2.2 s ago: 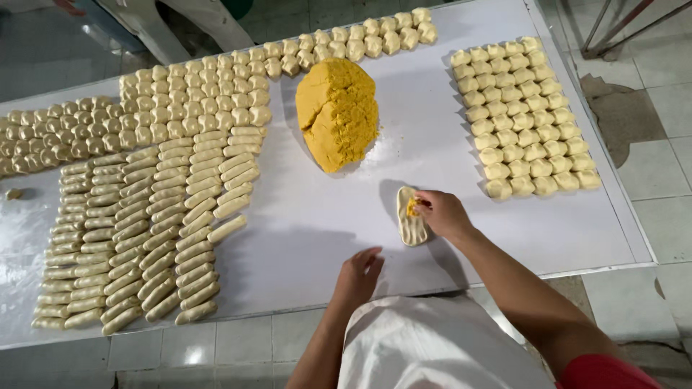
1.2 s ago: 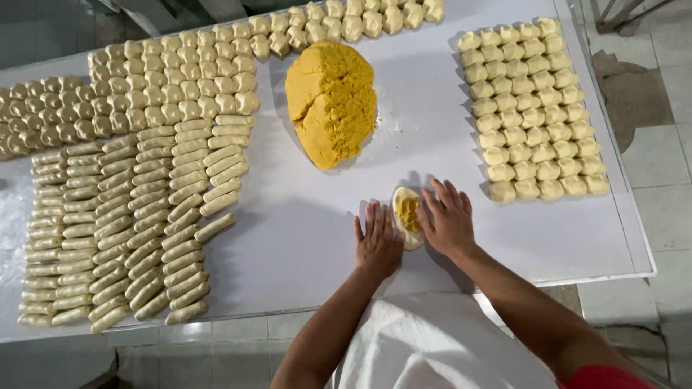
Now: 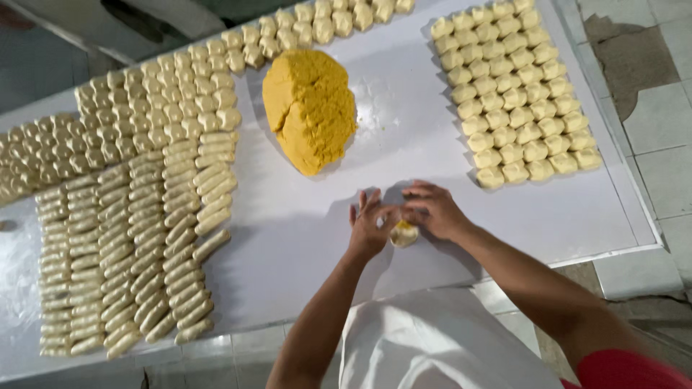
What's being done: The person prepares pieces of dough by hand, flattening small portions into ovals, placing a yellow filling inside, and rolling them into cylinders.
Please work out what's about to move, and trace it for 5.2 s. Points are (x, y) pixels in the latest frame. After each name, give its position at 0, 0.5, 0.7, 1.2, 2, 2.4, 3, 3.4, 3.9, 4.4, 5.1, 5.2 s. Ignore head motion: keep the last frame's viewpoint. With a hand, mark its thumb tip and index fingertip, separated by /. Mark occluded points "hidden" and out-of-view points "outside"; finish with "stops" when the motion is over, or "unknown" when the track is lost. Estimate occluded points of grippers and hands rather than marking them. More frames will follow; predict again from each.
pale dough piece: (403, 229) (400, 226) (399, 226) (396, 237) (386, 196) (394, 194) (287, 262) (221, 248) (213, 227) (204, 256) stops
pale dough piece: (490, 177) (490, 177) (490, 177) (490, 177) (490, 177) (490, 177) (490, 177) (487, 177) (484, 178) (448, 210) (399, 203) (394, 205)
left hand: (397, 215)/(390, 199) (399, 216)/(392, 197) (400, 227)/(396, 210) (402, 242)/(398, 221) (349, 278)/(331, 259) (360, 273)/(350, 261) (290, 253)/(295, 244) (226, 239)/(210, 240) (233, 228)/(210, 223) (239, 241)/(210, 243) (407, 241)/(403, 217) (413, 238)/(408, 210)
right hand: (404, 214)/(405, 199) (406, 216)/(405, 198) (407, 225)/(407, 210) (413, 235)/(406, 218) (369, 188)/(384, 154) (364, 190)/(375, 157) (380, 242)/(369, 210) (463, 194)/(469, 181) (481, 190)/(482, 171) (450, 213)/(457, 199) (389, 181)/(400, 161) (377, 181)/(382, 158)

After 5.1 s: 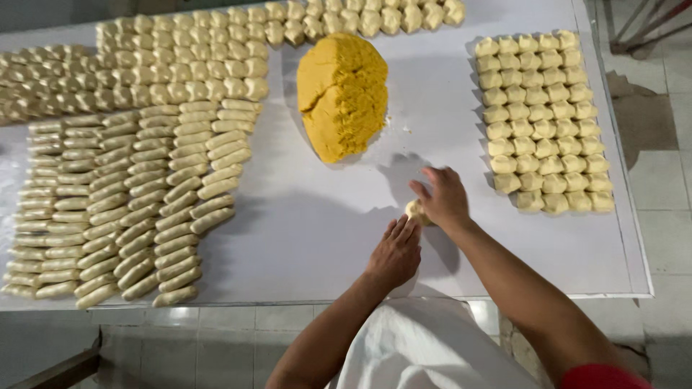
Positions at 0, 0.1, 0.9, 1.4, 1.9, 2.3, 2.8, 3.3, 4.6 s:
small lump of yellow filling: hidden hidden hidden hidden hidden (381, 93) (413, 197) (414, 202) (414, 195)
left hand: (415, 251)/(414, 226) (421, 248)/(420, 220) (415, 245)/(414, 237) (379, 273)/(375, 258) (336, 270)/(326, 259) (343, 279)/(334, 267) (392, 227)/(389, 202) (403, 215)/(404, 187) (413, 229)/(408, 205)
right hand: (408, 188)/(422, 171) (397, 187)/(405, 165) (416, 208)/(417, 201) (411, 192)/(411, 184) (320, 86)/(327, 61) (375, 98)/(375, 94) (419, 203)/(423, 195) (414, 224)/(422, 201) (419, 231)/(424, 208)

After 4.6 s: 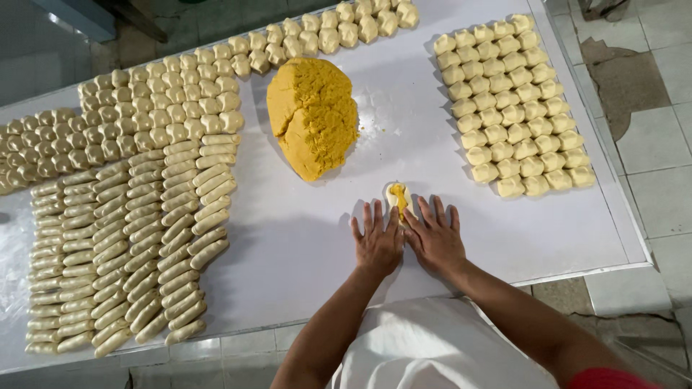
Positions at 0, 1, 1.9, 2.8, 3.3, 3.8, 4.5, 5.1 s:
pale dough piece: (398, 205) (406, 227) (408, 243) (395, 189) (406, 182) (262, 278) (212, 272) (212, 272)
pale dough piece: (484, 173) (484, 173) (484, 173) (484, 173) (484, 173) (484, 173) (476, 179) (399, 222)
left hand: (402, 232)/(394, 209) (405, 228)/(400, 212) (405, 252)/(399, 232) (315, 293)/(300, 283) (341, 283)/(336, 274) (259, 268)/(266, 262) (283, 254)/(284, 245) (390, 252)/(392, 229)
right hand: (408, 234)/(410, 210) (413, 228)/(413, 211) (414, 247)/(411, 229) (368, 180)/(383, 147) (386, 186)/(402, 156) (364, 263)/(352, 229) (470, 192)/(467, 176) (392, 206)/(410, 190)

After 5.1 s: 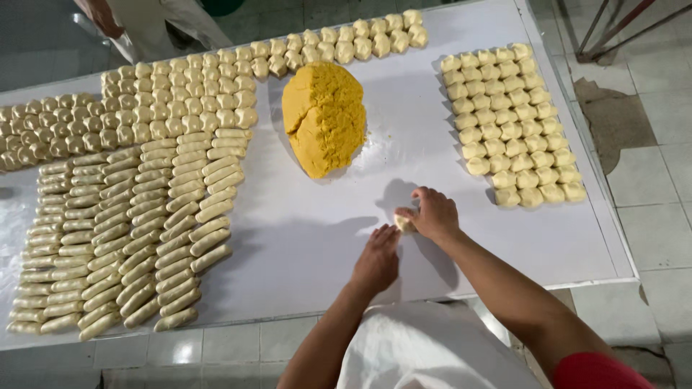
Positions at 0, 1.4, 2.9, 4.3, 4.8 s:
left hand: (392, 254)/(396, 231) (389, 277)/(391, 258) (399, 233)/(401, 210) (320, 284)/(315, 271) (392, 245)/(378, 221)
right hand: (396, 209)/(414, 196) (409, 214)/(413, 205) (410, 219)/(411, 216) (375, 159)/(372, 159) (412, 230)/(424, 204)

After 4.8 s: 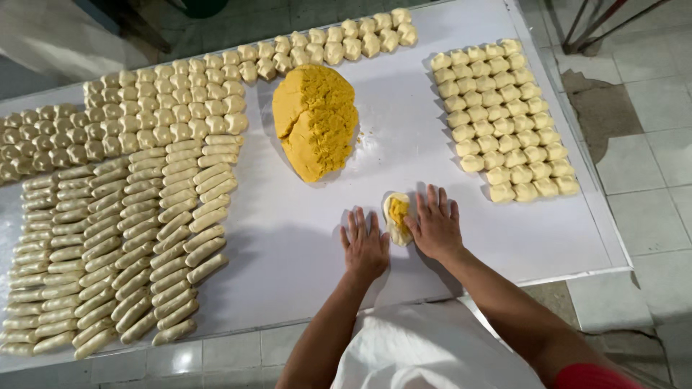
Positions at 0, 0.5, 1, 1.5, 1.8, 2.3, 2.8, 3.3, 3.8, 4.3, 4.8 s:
pale dough piece: (398, 218) (400, 214) (399, 227) (389, 220) (391, 230) (389, 237) (386, 244) (383, 203) (392, 219) (348, 234) (201, 274)
left hand: (387, 236)/(372, 213) (401, 226)/(395, 199) (387, 219)/(387, 206) (397, 231)/(393, 210) (394, 231)/(389, 211) (389, 238)/(388, 224) (391, 249)/(387, 229) (344, 269)/(322, 246) (335, 274)/(321, 261) (334, 274)/(328, 259) (221, 268)/(215, 266)
right hand: (406, 220)/(417, 194) (406, 219)/(407, 201) (405, 208)/(402, 203) (375, 197)/(374, 185) (391, 219)/(393, 198) (397, 237)/(399, 219) (399, 245)/(400, 226) (362, 198)/(377, 162) (371, 236)/(382, 199) (359, 240)/(358, 219) (427, 203)/(429, 180)

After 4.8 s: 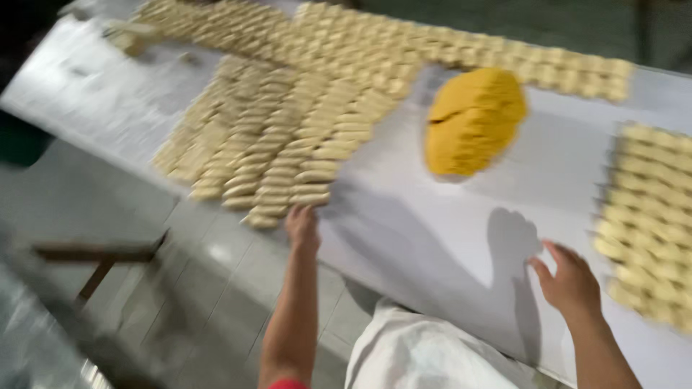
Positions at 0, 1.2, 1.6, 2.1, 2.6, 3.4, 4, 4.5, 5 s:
pale dough piece: (307, 201) (322, 198) stops
pale dough piece: (611, 249) (484, 251) (483, 241) (485, 239) (485, 255) (485, 255) (491, 250) stops
small lump of yellow filling: hidden hidden hidden hidden hidden (528, 144) (500, 235) (486, 239) (490, 234)
left hand: (312, 206)/(308, 202) (470, 281)/(484, 261) (475, 281)/(480, 253) (462, 283)/(471, 266) (409, 287)/(410, 272) (407, 280)/(405, 264) (481, 252)/(499, 232) (472, 262)/(467, 232) (481, 259)/(484, 234)
right hand: (533, 257)/(547, 237) (467, 224)/(485, 205) (453, 201)/(464, 176) (480, 279)/(478, 263) (505, 139)/(509, 135) (528, 149)/(528, 140) (483, 265)/(494, 253) (487, 255)/(509, 237) (490, 255)/(500, 238)

